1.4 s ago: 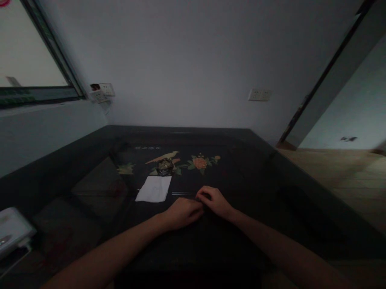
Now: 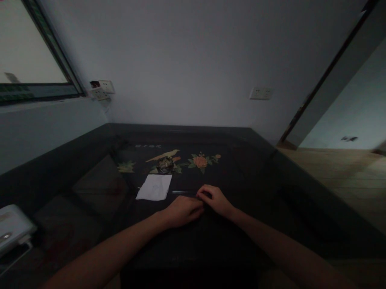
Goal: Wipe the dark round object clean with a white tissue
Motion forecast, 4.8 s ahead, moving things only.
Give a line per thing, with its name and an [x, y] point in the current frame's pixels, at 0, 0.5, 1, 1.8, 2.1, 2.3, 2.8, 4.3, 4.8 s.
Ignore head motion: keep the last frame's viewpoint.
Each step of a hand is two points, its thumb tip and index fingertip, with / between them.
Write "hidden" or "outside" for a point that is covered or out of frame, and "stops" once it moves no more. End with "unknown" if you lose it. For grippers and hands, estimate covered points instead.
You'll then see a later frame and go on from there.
dark round glass ashtray: [166, 165] [166, 165] [164, 166] [176, 171] [182, 176] [187, 178] [188, 179] [187, 174] [189, 173]
white tissue: [155, 187] [155, 187] [158, 189] [187, 193] [204, 192] [208, 190] [210, 192] [209, 181] [210, 174]
left hand: [201, 211]/[199, 215] [154, 160]/[153, 155] [164, 166]/[162, 158] [179, 178]/[175, 161] [185, 184]/[180, 166] [190, 187]/[185, 166] [190, 187]/[186, 168] [191, 185]/[185, 168] [190, 184]/[186, 167]
right hand: [198, 194]/[197, 198] [180, 191]/[176, 186] [161, 199]/[159, 188] [198, 201]/[193, 194] [214, 199]/[209, 192] [209, 195]/[206, 189] [200, 207]/[198, 185] [217, 196]/[201, 180] [213, 186]/[202, 176]

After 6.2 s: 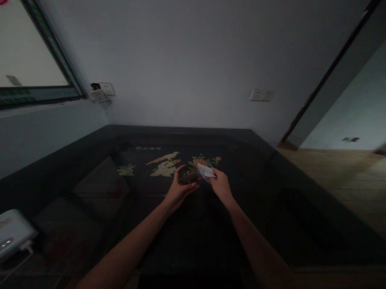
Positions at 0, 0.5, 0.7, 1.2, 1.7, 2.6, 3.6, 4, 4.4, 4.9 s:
white tissue: [206, 171] [208, 170] [208, 167] [193, 181] [192, 186] [192, 190] [191, 191] [191, 190] [205, 175] [213, 167]
left hand: [195, 185]/[185, 167] [183, 170]/[190, 169] [179, 170]/[188, 168] [180, 171]/[190, 170] [187, 173]/[191, 173] [190, 174]/[192, 174] [189, 174]/[191, 173] [189, 175]/[193, 174] [185, 172]/[192, 171] [183, 172]/[192, 171]
right hand: [211, 176]/[205, 172] [208, 172]/[204, 170] [207, 175]/[203, 170] [200, 188]/[189, 179] [195, 193]/[188, 181] [194, 193]/[188, 186] [195, 193]/[187, 186] [196, 195]/[188, 186] [206, 177]/[201, 173] [214, 170]/[211, 167]

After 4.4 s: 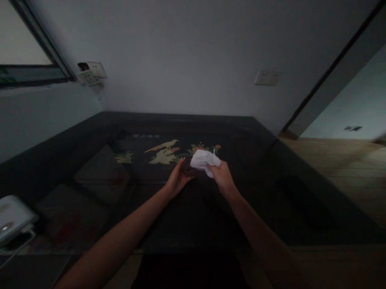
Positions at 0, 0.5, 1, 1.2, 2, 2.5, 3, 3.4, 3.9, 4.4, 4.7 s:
dark round glass ashtray: [189, 166] [190, 166] [191, 166] [191, 166] [196, 162] stops
white tissue: [205, 161] [213, 154] [192, 174] [192, 175] [199, 168] [199, 166] [192, 173] [192, 169] [191, 169] [191, 170] [198, 171]
left hand: [184, 159]/[191, 158] [182, 159]/[191, 158] [185, 159]/[191, 161] [186, 160]/[192, 160] [192, 164]/[196, 161] [191, 164]/[193, 159] [187, 160]/[190, 157] [189, 162]/[191, 156] [188, 161]/[190, 156] [188, 161]/[190, 156] [191, 163]/[192, 156]
right hand: [205, 164]/[201, 159] [214, 157]/[211, 154] [197, 177]/[187, 170] [196, 179]/[188, 172] [199, 175]/[195, 175] [197, 167]/[190, 166] [196, 176]/[188, 171] [191, 175]/[186, 173] [192, 176]/[186, 171] [194, 178]/[187, 175] [196, 168]/[190, 164]

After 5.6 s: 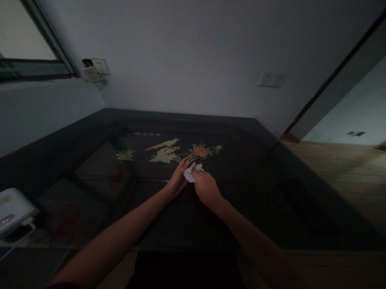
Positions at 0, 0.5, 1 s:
right hand: [196, 178]/[189, 175] [194, 173]/[189, 167] [196, 177]/[191, 173]

